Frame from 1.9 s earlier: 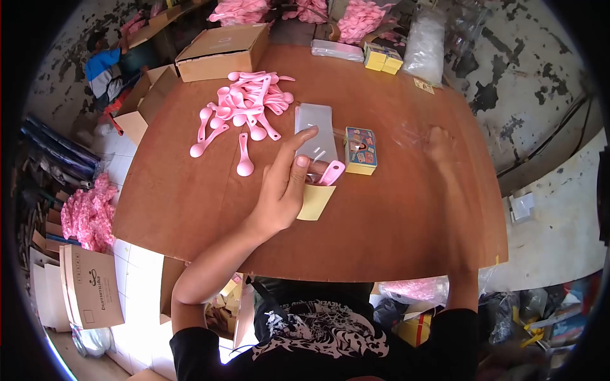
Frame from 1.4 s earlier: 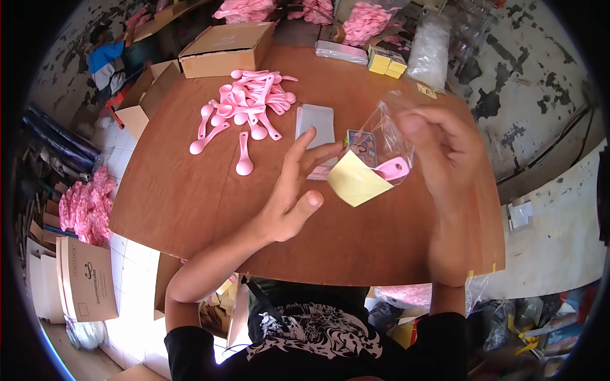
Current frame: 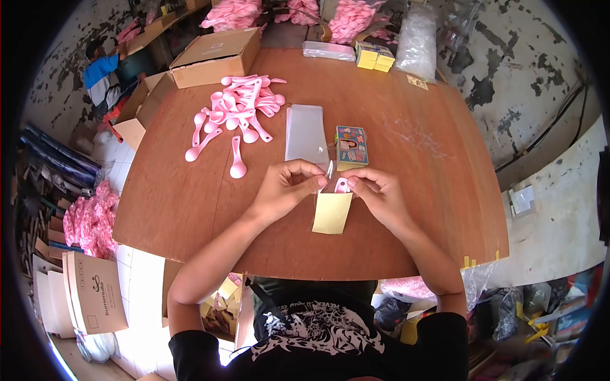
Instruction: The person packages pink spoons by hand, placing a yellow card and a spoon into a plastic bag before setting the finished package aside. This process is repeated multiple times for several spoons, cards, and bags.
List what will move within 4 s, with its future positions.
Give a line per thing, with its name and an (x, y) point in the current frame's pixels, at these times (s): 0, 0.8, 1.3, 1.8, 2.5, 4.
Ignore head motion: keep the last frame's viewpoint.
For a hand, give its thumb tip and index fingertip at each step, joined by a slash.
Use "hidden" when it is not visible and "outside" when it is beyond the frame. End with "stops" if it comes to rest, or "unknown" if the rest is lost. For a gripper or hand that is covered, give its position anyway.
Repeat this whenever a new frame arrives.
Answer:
clear plastic bag: (333, 198) (328, 206) (327, 202) (312, 281) hidden hidden
yellow card: (332, 212) (326, 212) (326, 210) (308, 289) hidden hidden
pink plastic spoon: (341, 188) (338, 188) (338, 185) (324, 265) hidden hidden
clear plastic bag: (307, 134) (307, 134) (307, 134) (307, 134) (306, 138) (289, 168)
left hand: (321, 178)/(324, 174) (311, 181)/(320, 177) (317, 179)/(322, 174) (310, 280)/(323, 258) (258, 324)/(272, 301) (303, 148)/(301, 140)
right hand: (349, 177)/(342, 173) (353, 183)/(344, 183) (344, 194)/(342, 182) (348, 226)/(338, 203) (313, 155)/(316, 150) (361, 158)/(359, 150)

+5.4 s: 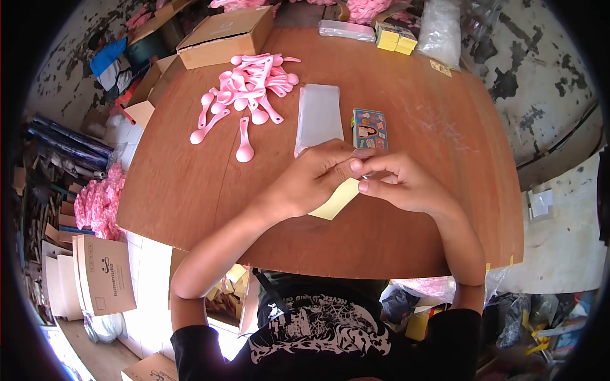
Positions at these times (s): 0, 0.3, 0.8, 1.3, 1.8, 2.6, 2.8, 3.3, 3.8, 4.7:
clear plastic bag: (335, 190) (318, 201) (299, 232) (300, 208) (314, 187) (319, 191) (318, 192) (316, 193) (315, 198) (310, 211)
yellow card: (335, 199) (316, 203) (291, 237) (289, 213) (305, 197) (309, 199) (309, 199) (312, 200) (301, 215) (299, 227)
pink plastic spoon: (269, 108) (269, 108) (260, 106) (297, 96) (361, 134) (354, 150) (354, 151) (354, 153) (337, 167) (336, 197)
left hand: (363, 165)/(370, 154) (355, 193)/(359, 154) (324, 244)/(341, 220) (331, 212)/(339, 173) (332, 197)/(335, 157) (329, 162)/(338, 164) (332, 165)/(341, 148) (333, 165)/(342, 139) (329, 157)/(344, 139) (329, 164)/(347, 135)
right hand: (361, 180)/(352, 174) (353, 190)/(342, 185) (270, 115)/(270, 108) (316, 85)/(316, 76) (394, 103)/(390, 92) (375, 114)/(375, 103) (373, 117)/(373, 105) (373, 118)/(374, 108) (357, 128)/(359, 121) (345, 166)/(345, 156)

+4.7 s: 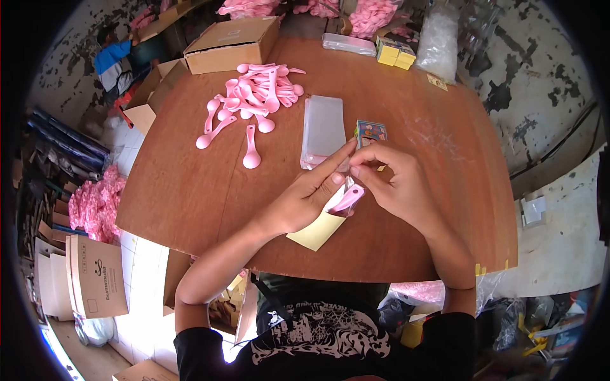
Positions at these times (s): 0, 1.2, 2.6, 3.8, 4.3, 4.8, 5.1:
clear plastic bag: (327, 211) (334, 193) (351, 194) (341, 204) (340, 204) (253, 313) hidden
yellow card: (318, 225) (328, 222) (346, 217) (339, 212) (338, 212) hidden hidden
pink plastic spoon: (347, 200) (346, 190) (357, 189) (354, 188) (354, 188) hidden hidden
left hand: (342, 170)/(356, 144) (326, 171)/(334, 138) (355, 196)/(353, 176) (324, 175)/(335, 171) (335, 195)/(341, 174) (249, 309)/(265, 303) (226, 296)/(225, 285)
right hand: (355, 172)/(355, 163) (444, 135)/(442, 129) (365, 182)/(360, 177) (371, 185)/(360, 184) (364, 202)/(370, 189) (529, 327)/(500, 338) (466, 335)/(453, 330)

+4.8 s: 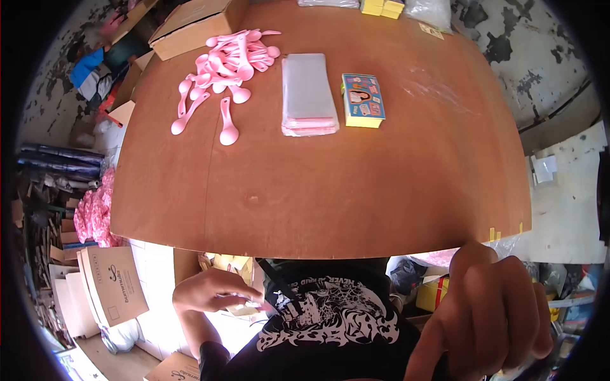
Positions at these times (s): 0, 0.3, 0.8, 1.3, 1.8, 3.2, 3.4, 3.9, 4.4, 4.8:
clear plastic bag: (308, 92) (308, 92) (304, 91) (302, 91) (305, 117) (320, 148) (327, 157) (316, 192) (311, 217) (312, 198)
yellow card: (363, 95) (363, 95) (363, 95) (361, 95) (359, 94) (314, 146) (312, 163) (292, 211) (275, 227) (282, 214)
pink plastic spoon: (228, 122) (228, 122) (228, 122) (228, 122) (228, 122) (228, 122) (228, 122) (228, 122) (231, 129) (261, 138)
left hand: (246, 301)/(261, 294) (230, 283)/(227, 271) (296, 156)/(310, 153) (292, 136)/(299, 119) (295, 109)/(294, 99) (329, 127)/(335, 113) (340, 119)/(348, 116) (331, 206)/(339, 181) (312, 240)/(330, 213) (322, 223)/(336, 194)

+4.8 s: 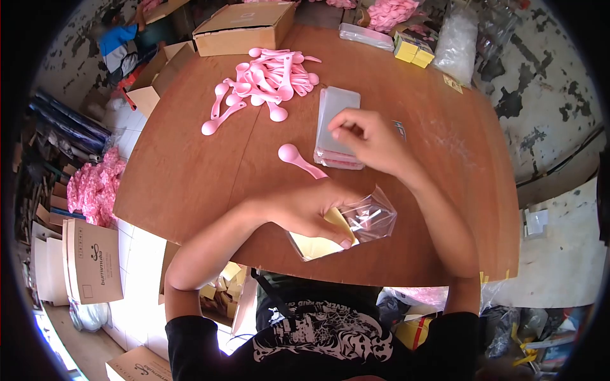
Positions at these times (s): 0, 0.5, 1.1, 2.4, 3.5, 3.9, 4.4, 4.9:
clear plastic bag: (343, 225) (341, 229) (343, 201) (342, 190) (339, 194) (339, 194) (345, 197) (347, 182)
yellow card: (324, 235) (317, 239) (329, 216) (333, 212) (324, 228) (322, 230) (312, 236) (340, 211)
pink plastic spoon: (301, 162) (294, 168) (375, 140) (347, 176) (352, 186) (348, 188) (352, 195) (348, 174)
left hand: (352, 248)/(366, 225) (341, 253)/(366, 225) (358, 214)/(366, 185) (359, 190)/(360, 156) (356, 199)/(358, 149) (352, 198)/(353, 148) (347, 205)/(358, 159) (358, 190)/(350, 131)
right hand: (337, 130)/(331, 127) (316, 192)/(311, 181) (386, 139)/(384, 128) (363, 157)/(364, 149) (376, 162)/(384, 156) (368, 163)/(374, 161) (374, 165)/(384, 165) (492, 124)/(492, 124)

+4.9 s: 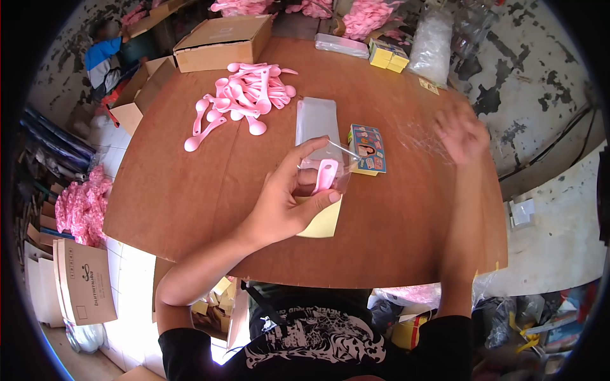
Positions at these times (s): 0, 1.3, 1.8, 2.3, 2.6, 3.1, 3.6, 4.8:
clear plastic bag: (324, 189) (362, 192) (343, 203) (348, 202) (346, 212) (344, 208) (344, 210) (333, 217)
yellow card: (320, 217) (354, 216) (341, 215) (344, 223) (345, 221) (343, 220) (341, 214) (333, 223)
pink plastic spoon: (324, 181) (369, 199) (354, 191) (356, 196) (355, 195) (354, 194) (353, 189) (348, 199)
left hand: (335, 196)/(324, 140) (352, 228)/(350, 163) (346, 215)/(352, 191) (334, 186)/(337, 182) (330, 185)/(332, 181) (330, 181)/(332, 178) (325, 184)/(332, 181) (341, 223)/(343, 188)
right hand: (463, 121)/(464, 121) (376, 148)/(368, 124) (363, 180)/(356, 172) (363, 191)/(355, 189) (365, 189)/(355, 184) (364, 189)/(357, 182) (367, 188)/(358, 185) (348, 218)/(353, 201)

